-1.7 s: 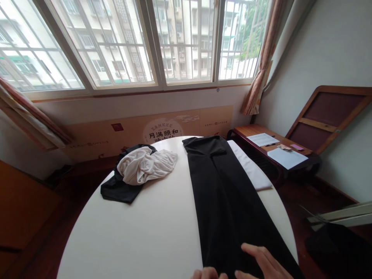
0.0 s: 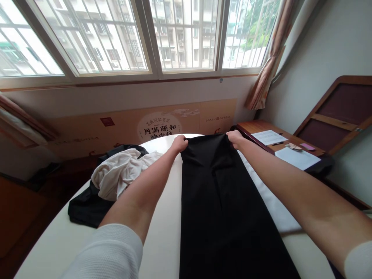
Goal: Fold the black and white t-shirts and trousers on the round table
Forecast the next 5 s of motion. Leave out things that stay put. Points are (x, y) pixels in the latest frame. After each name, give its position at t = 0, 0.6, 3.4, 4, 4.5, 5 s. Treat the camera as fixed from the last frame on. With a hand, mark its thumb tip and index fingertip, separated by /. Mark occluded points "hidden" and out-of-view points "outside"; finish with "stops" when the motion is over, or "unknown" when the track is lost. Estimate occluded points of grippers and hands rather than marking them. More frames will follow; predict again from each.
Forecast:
black trousers: (224, 205) (226, 208) hidden (220, 163) (250, 189) (245, 196)

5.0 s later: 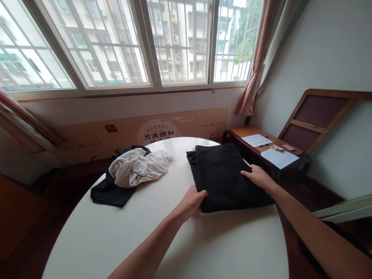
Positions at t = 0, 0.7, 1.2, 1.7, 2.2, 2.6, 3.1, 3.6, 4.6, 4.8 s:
left hand: (209, 193)/(206, 188) (192, 150)/(191, 153) (201, 149)/(199, 152) (199, 151)/(191, 150) (210, 168)/(207, 173) (209, 210)/(196, 191) (210, 209)/(202, 188) (197, 191)/(190, 187) (199, 159)/(194, 158) (200, 152)/(195, 148)
right hand: (242, 171)/(244, 169) (204, 185)/(205, 170) (204, 185)/(204, 170) (224, 162)/(225, 156) (231, 160)/(239, 157) (227, 160)/(234, 151) (198, 161)/(202, 151) (226, 152)/(232, 149) (231, 150)/(232, 150) (236, 144)/(237, 143)

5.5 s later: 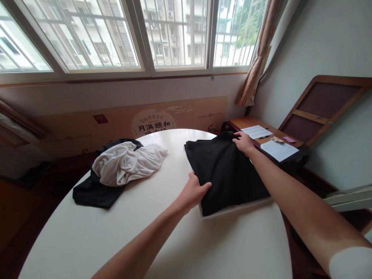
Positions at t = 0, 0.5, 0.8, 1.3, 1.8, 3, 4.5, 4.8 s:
white t-shirt: (128, 162) (128, 162) (128, 162) (128, 162) (128, 162) (128, 162) (132, 179) (167, 176)
left hand: (208, 180)/(200, 174) (211, 212)/(205, 183) (213, 219)/(208, 194) (201, 214)/(202, 206) (198, 219)/(202, 200) (216, 224)/(203, 201) (164, 185)/(172, 181) (174, 209)/(175, 181)
right hand: (233, 140)/(233, 135) (230, 184)/(231, 165) (265, 199)/(252, 188) (253, 193)/(245, 183) (194, 166)/(192, 156) (203, 183)/(203, 169) (178, 193)/(178, 178) (192, 171)/(193, 175)

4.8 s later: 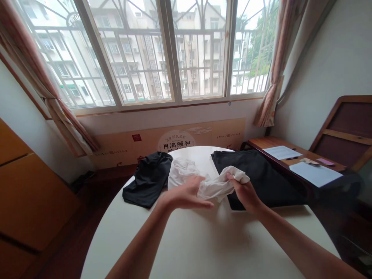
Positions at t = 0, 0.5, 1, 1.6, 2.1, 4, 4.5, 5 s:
white t-shirt: (201, 180) (208, 180) (202, 183) (199, 186) (191, 177) (207, 219) (198, 194) (200, 190)
left hand: (212, 205)/(209, 184) (180, 165)/(182, 171) (176, 160)/(175, 166) (208, 184)/(202, 189) (206, 176)/(202, 182) (144, 180)/(141, 178) (179, 195)/(184, 184) (171, 196)/(171, 194)
right hand: (225, 175)/(225, 180) (233, 169)/(235, 177) (227, 181)/(223, 174) (234, 185)/(226, 170) (229, 177)/(229, 168) unknown

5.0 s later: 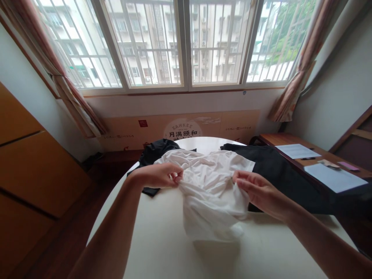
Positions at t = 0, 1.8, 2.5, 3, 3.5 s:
white t-shirt: (209, 186) (205, 220) (203, 211) (202, 214) (202, 204)
left hand: (176, 188)/(176, 185) (191, 194)/(180, 197) (160, 158)/(158, 161) (146, 165)/(143, 162) (186, 158)/(186, 157)
right hand: (237, 180)/(238, 188) outside (245, 167)/(251, 165) (275, 164)/(272, 161) (259, 166)/(261, 162)

